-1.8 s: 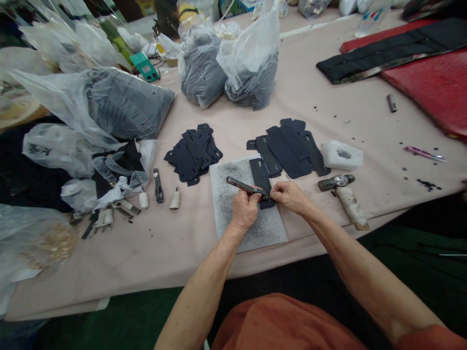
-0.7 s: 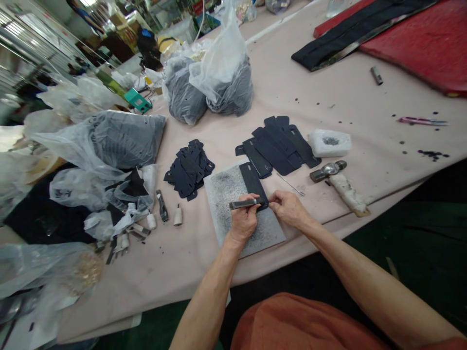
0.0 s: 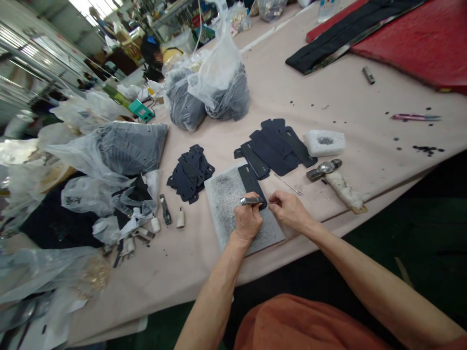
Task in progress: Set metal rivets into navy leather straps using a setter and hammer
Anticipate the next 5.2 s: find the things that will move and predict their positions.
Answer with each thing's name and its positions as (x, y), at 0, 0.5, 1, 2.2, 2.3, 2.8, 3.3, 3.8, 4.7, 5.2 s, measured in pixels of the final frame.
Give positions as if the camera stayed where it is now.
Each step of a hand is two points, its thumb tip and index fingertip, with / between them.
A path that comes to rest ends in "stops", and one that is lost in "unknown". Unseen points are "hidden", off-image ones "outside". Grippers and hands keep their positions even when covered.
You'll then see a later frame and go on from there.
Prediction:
steel punch setter: (251, 201) (256, 197) (262, 195) (260, 200) (260, 200) (241, 194) (233, 194) (238, 219) (248, 218) (218, 211)
ball-peen hammer with wrapped handle: (336, 183) (334, 179) hidden (276, 189) (275, 191) (317, 181) (318, 185) stops
left hand: (256, 202)/(260, 199) (258, 202)/(260, 199) (257, 204)/(262, 201) (258, 204)/(262, 200) (258, 204)/(262, 200) (250, 200)/(254, 197) (245, 197)/(248, 195) (249, 219)/(252, 217) (252, 215)/(256, 219) (231, 212)/(229, 209)
right hand: (274, 203)/(272, 202) (332, 188)/(339, 180) unknown

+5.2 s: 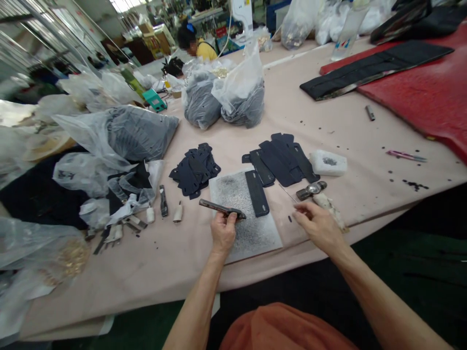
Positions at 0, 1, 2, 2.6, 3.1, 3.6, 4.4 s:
navy leather strap: (257, 193) (261, 206) (261, 207) (227, 181) (200, 166) stops
right hand: (295, 212)/(294, 208) (255, 189)/(256, 188) (255, 195)/(245, 188) (210, 164)/(206, 162) (256, 156)/(256, 155) (276, 167)/(281, 158) (277, 168)/(276, 166)

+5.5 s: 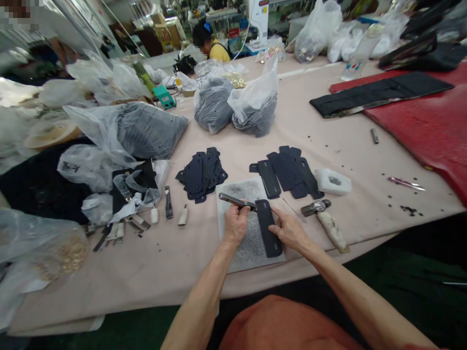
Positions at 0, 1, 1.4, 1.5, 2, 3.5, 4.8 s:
steel punch setter: (238, 202) (255, 198) (251, 199) (252, 199) (254, 198) (259, 199) (266, 196)
ball-peen hammer with wrapped handle: (326, 222) (326, 222) (326, 222) (326, 222) (326, 222) (326, 222) (322, 193)
left hand: (247, 207)/(249, 204) (262, 203)/(264, 201) (261, 203)/(262, 200) (261, 203)/(263, 200) (262, 203)/(264, 200) (262, 203)/(266, 201) (264, 205)/(267, 203)
right hand: (272, 226)/(268, 208) (272, 226)/(267, 211) (272, 226)/(267, 211) (272, 227)/(267, 211) (272, 227)/(267, 211) (273, 226)/(268, 214) (325, 213)/(324, 192)

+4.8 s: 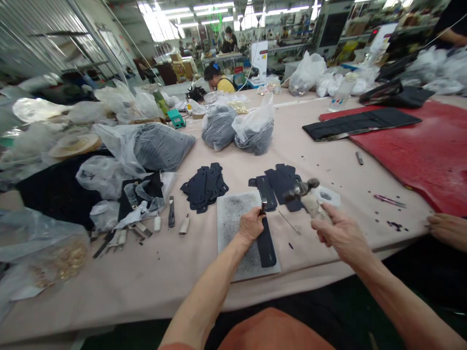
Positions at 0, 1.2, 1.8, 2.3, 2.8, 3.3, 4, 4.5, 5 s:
steel punch setter: (263, 207) (263, 214) (261, 210) (252, 204) (246, 209) (247, 213) (251, 219) (254, 220) (261, 219)
ball-peen hammer with wrapped handle: (311, 203) hidden (331, 228) (335, 232) stops
navy leather strap: (266, 240) (266, 240) (266, 240) (266, 239) (266, 239) (258, 214) stops
left hand: (261, 216)/(264, 214) (261, 216)/(264, 215) (260, 215)/(263, 215) (256, 211)/(258, 211) (253, 214)/(255, 215) (254, 220)/(257, 218) (258, 225)/(263, 222) stops

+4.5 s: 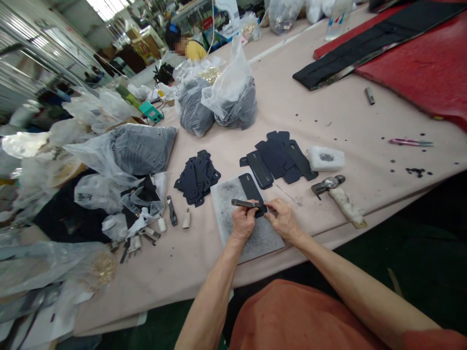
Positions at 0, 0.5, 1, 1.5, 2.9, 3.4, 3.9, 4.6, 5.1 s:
steel punch setter: (247, 204) (256, 201) (256, 201) (260, 202) (261, 201) (260, 202) (260, 202) (250, 204) (235, 201)
ball-peen hammer with wrapped handle: (339, 196) (339, 196) (337, 195) (336, 200) (293, 165) (258, 204) (276, 200) (336, 200) (336, 200)
left hand: (255, 207)/(258, 204) (257, 207)/(261, 204) (258, 208)/(261, 206) (259, 208)/(262, 206) (259, 208)/(262, 206) (259, 208)/(262, 207) (259, 209)/(262, 207) (256, 208)/(260, 204) (246, 203)/(250, 201)
right hand: (267, 213)/(264, 206) (266, 213)/(263, 207) (326, 199)/(332, 185) (329, 210)/(335, 206) (286, 207)/(275, 160) (284, 215)/(258, 186) (299, 217)/(278, 190) (276, 200)/(274, 200) (267, 204)/(266, 203)

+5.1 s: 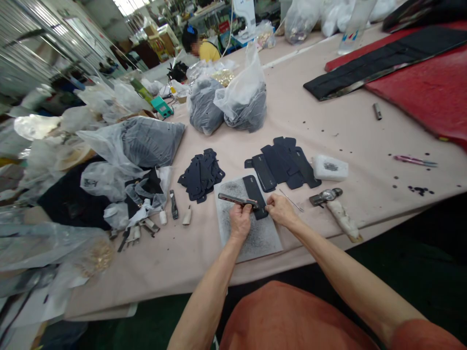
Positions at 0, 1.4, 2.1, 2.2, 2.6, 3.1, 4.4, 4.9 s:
steel punch setter: (238, 200) (247, 206) (246, 207) (246, 207) (249, 207) (251, 206) (261, 205) (262, 206)
ball-peen hammer with wrapped handle: (336, 209) (336, 209) (336, 209) (336, 209) (336, 209) (336, 209) (270, 207) (275, 207)
left hand: (249, 203)/(253, 202) (255, 210)/(260, 206) (257, 209)/(260, 206) (257, 209)/(261, 207) (257, 210)/(262, 207) (257, 211)/(262, 206) (260, 213)/(263, 211) (260, 213)/(264, 212)
right hand: (268, 207)/(267, 206) (269, 212)/(267, 206) (269, 212)/(267, 207) (269, 212)/(267, 207) (269, 211)/(267, 207) (305, 204)/(302, 197) (291, 217)/(272, 187) (292, 225)/(271, 198)

